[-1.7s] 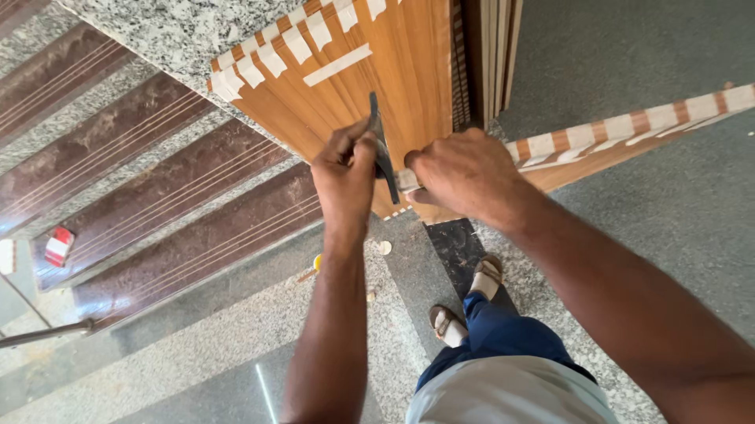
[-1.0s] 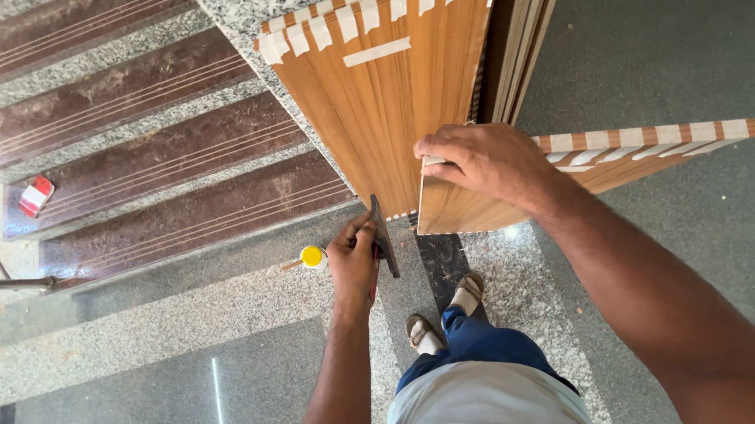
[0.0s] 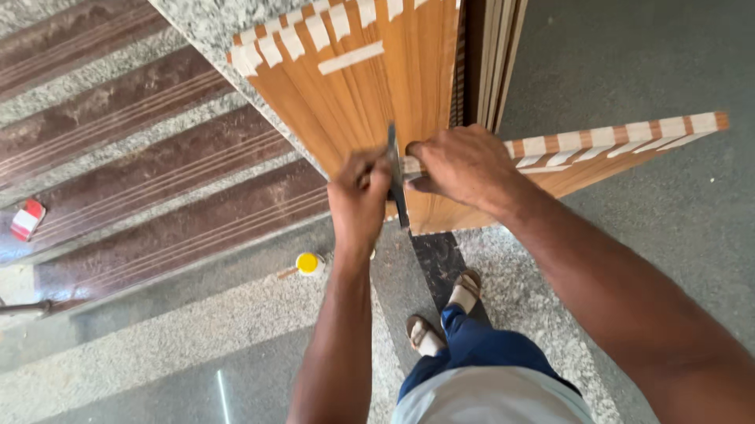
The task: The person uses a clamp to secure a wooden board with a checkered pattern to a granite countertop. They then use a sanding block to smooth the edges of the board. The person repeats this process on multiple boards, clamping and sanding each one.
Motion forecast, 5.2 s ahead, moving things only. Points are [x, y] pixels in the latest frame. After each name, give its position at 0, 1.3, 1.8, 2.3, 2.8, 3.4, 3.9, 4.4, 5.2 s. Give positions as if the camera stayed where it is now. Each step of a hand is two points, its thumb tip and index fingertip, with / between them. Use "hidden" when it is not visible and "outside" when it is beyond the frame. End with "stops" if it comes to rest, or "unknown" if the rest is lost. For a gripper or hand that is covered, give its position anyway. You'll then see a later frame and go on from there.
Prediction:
small hand plane with red handle: [396, 177] [394, 168] [387, 168] [407, 280] [401, 302] [399, 287] [504, 164] [596, 54] [679, 122]
wooden board with taped edge: [549, 171] [548, 178] [546, 179] [528, 188] [485, 200] [496, 191] [561, 184] [518, 172] [519, 156]
left hand: [384, 164]/[386, 153] [384, 152]/[388, 138] [373, 154]/[378, 144] [389, 263]/[389, 252] [386, 288]/[386, 277] [395, 278]/[392, 268] [498, 144]/[498, 125] [575, 27]/[552, 9] [639, 109]/[615, 83]
right hand: [411, 189]/[432, 166] [411, 182]/[428, 163] [419, 195]/[422, 153] [420, 139]/[431, 146] [438, 163]/[420, 142] [450, 139]/[437, 130] [571, 112]/[568, 54] [641, 21]/[570, 31] [707, 89]/[662, 97]

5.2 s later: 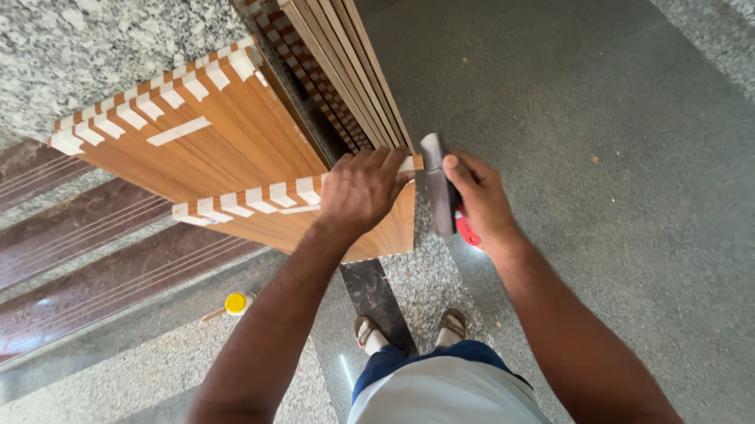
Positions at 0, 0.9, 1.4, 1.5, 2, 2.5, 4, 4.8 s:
small hand plane with red handle: [444, 188] [438, 202] [436, 206] [438, 208] [437, 199] [436, 197] [436, 183] [425, 155]
wooden board with taped edge: [309, 224] [312, 229] [303, 239] [299, 237] [295, 244] [290, 237] [308, 221] [297, 235]
left hand: [413, 178]/[399, 155] [418, 181]/[408, 162] [420, 190]/[403, 174] [414, 195]/[394, 181] [421, 202]/[407, 180] [415, 195]/[400, 180] [409, 162]/[391, 151] [417, 184]/[396, 169]
right hand: [449, 163]/[435, 166] [441, 178]/[428, 174] [440, 183]/[431, 189] [442, 183]/[432, 187] [439, 175]/[431, 194] [444, 180]/[436, 195] [438, 153]/[433, 178] [430, 133]/[430, 160]

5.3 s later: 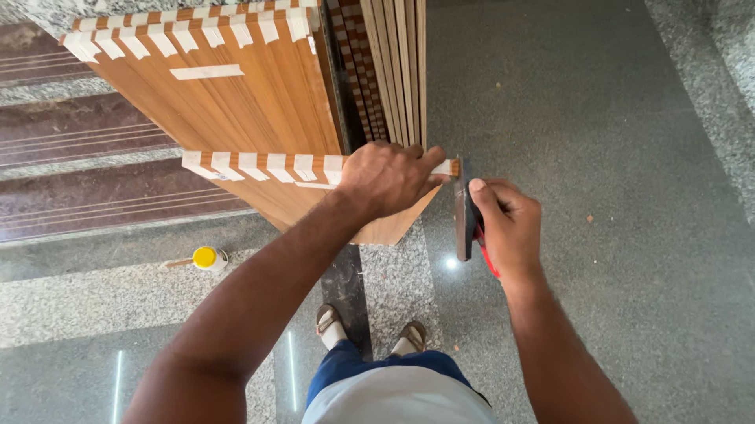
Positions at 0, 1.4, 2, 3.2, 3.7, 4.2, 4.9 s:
small hand plane with red handle: [467, 212] [470, 174] [469, 187] [468, 200] [463, 207] [466, 184] [465, 193]
left hand: [449, 182]/[432, 155] [448, 198]/[433, 173] [447, 199]/[429, 176] [453, 197]/[430, 175] [444, 190]/[432, 162] stops
right hand: [475, 173]/[468, 184] [482, 149]/[471, 175] [482, 159]/[470, 183] [478, 166]/[464, 178] [479, 184]/[467, 199] [478, 162]/[469, 187] [476, 175]/[466, 195]

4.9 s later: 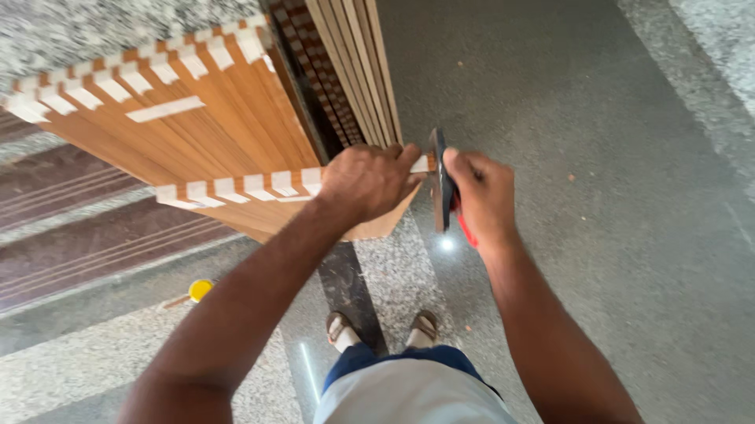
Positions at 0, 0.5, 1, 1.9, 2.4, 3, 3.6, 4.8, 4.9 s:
small hand plane with red handle: [442, 183] [443, 186] [446, 204] [451, 195] [446, 163] [442, 152] [449, 166] [389, 143] [388, 144]
wooden board with taped edge: [295, 204] [295, 215] [294, 212] [292, 204] [301, 217] [294, 208] [294, 203] [272, 173] [275, 178]
left hand: [424, 184]/[402, 161] [425, 192]/[402, 174] [424, 186]/[401, 169] [425, 172]/[401, 152] [436, 188]/[414, 165] [428, 184]/[410, 161] [396, 175]/[373, 143] [230, 177]/[200, 163] [232, 180]/[197, 166]
right hand: [449, 164]/[445, 184] [446, 162]/[443, 185] [452, 176]/[445, 190] [455, 167]/[454, 179] [451, 135]/[448, 162] [451, 133]/[448, 151] [450, 137]/[443, 135] [365, 131]/[366, 120] [366, 138]/[370, 126]

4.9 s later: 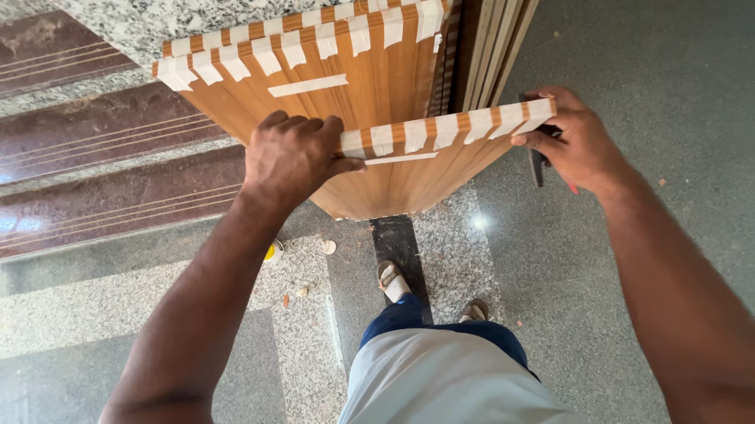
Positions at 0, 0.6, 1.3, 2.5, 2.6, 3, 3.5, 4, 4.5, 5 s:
small hand plane with red handle: [537, 153] [524, 142] [571, 151] [547, 110] [549, 129] [560, 131] [552, 137] [548, 118] [548, 94] [537, 97]
wooden board with taped edge: [401, 171] [406, 165] [392, 162] [386, 161] [383, 160] [383, 158] [384, 157] [383, 162] [385, 157] [374, 159]
left hand: [357, 168]/[320, 145] [462, 138]/[437, 86] [534, 116]/[491, 105] [534, 116]/[492, 106] [528, 118]/[487, 108] [530, 118]/[487, 113] [528, 119]/[491, 102] [529, 125]/[488, 110] [531, 119]/[492, 105] [524, 128]/[482, 115]
right hand: [514, 142]/[517, 127] [501, 127]/[501, 114] [599, 127]/[557, 112] [563, 75]/[546, 108] [568, 83]/[548, 110] [576, 98]/[552, 112] [565, 103]/[546, 121] [562, 88]/[553, 120] [563, 62]/[549, 91] [553, 69]/[541, 96]

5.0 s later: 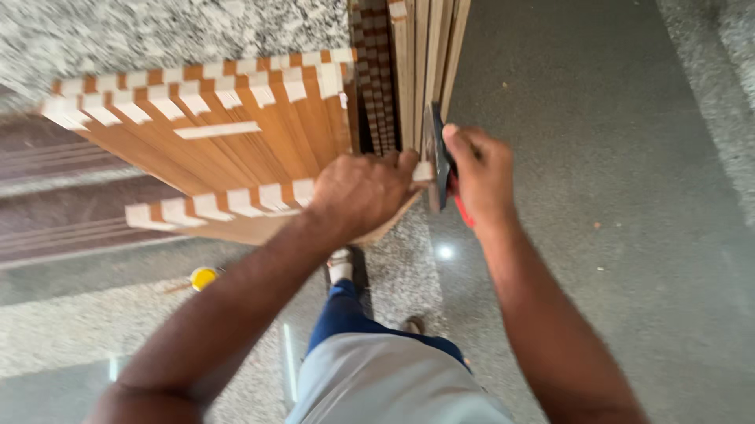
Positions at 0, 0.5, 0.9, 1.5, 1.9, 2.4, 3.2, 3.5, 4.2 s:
small hand plane with red handle: [439, 160] [443, 190] [440, 178] [444, 204] [447, 194] [445, 167] [462, 218] [466, 226] [415, 250]
wooden board with taped edge: [280, 218] [282, 218] [281, 227] [281, 220] [286, 225] [284, 228] [283, 222] [293, 225] [312, 222]
left hand: [425, 190]/[392, 173] [421, 188]/[391, 175] [424, 203]/[395, 185] [425, 197]/[397, 174] [428, 198]/[400, 184] [427, 207]/[399, 187] [402, 165]/[394, 162] [394, 151]/[409, 135] [384, 164]/[384, 156]
right hand: [450, 137]/[443, 159] [450, 163]/[445, 186] [447, 149]/[450, 180] [452, 179]/[447, 186] [452, 165]/[450, 186] [454, 137]/[448, 161] [480, 193]/[466, 219] [484, 203]/[473, 228] [420, 227]/[424, 197]

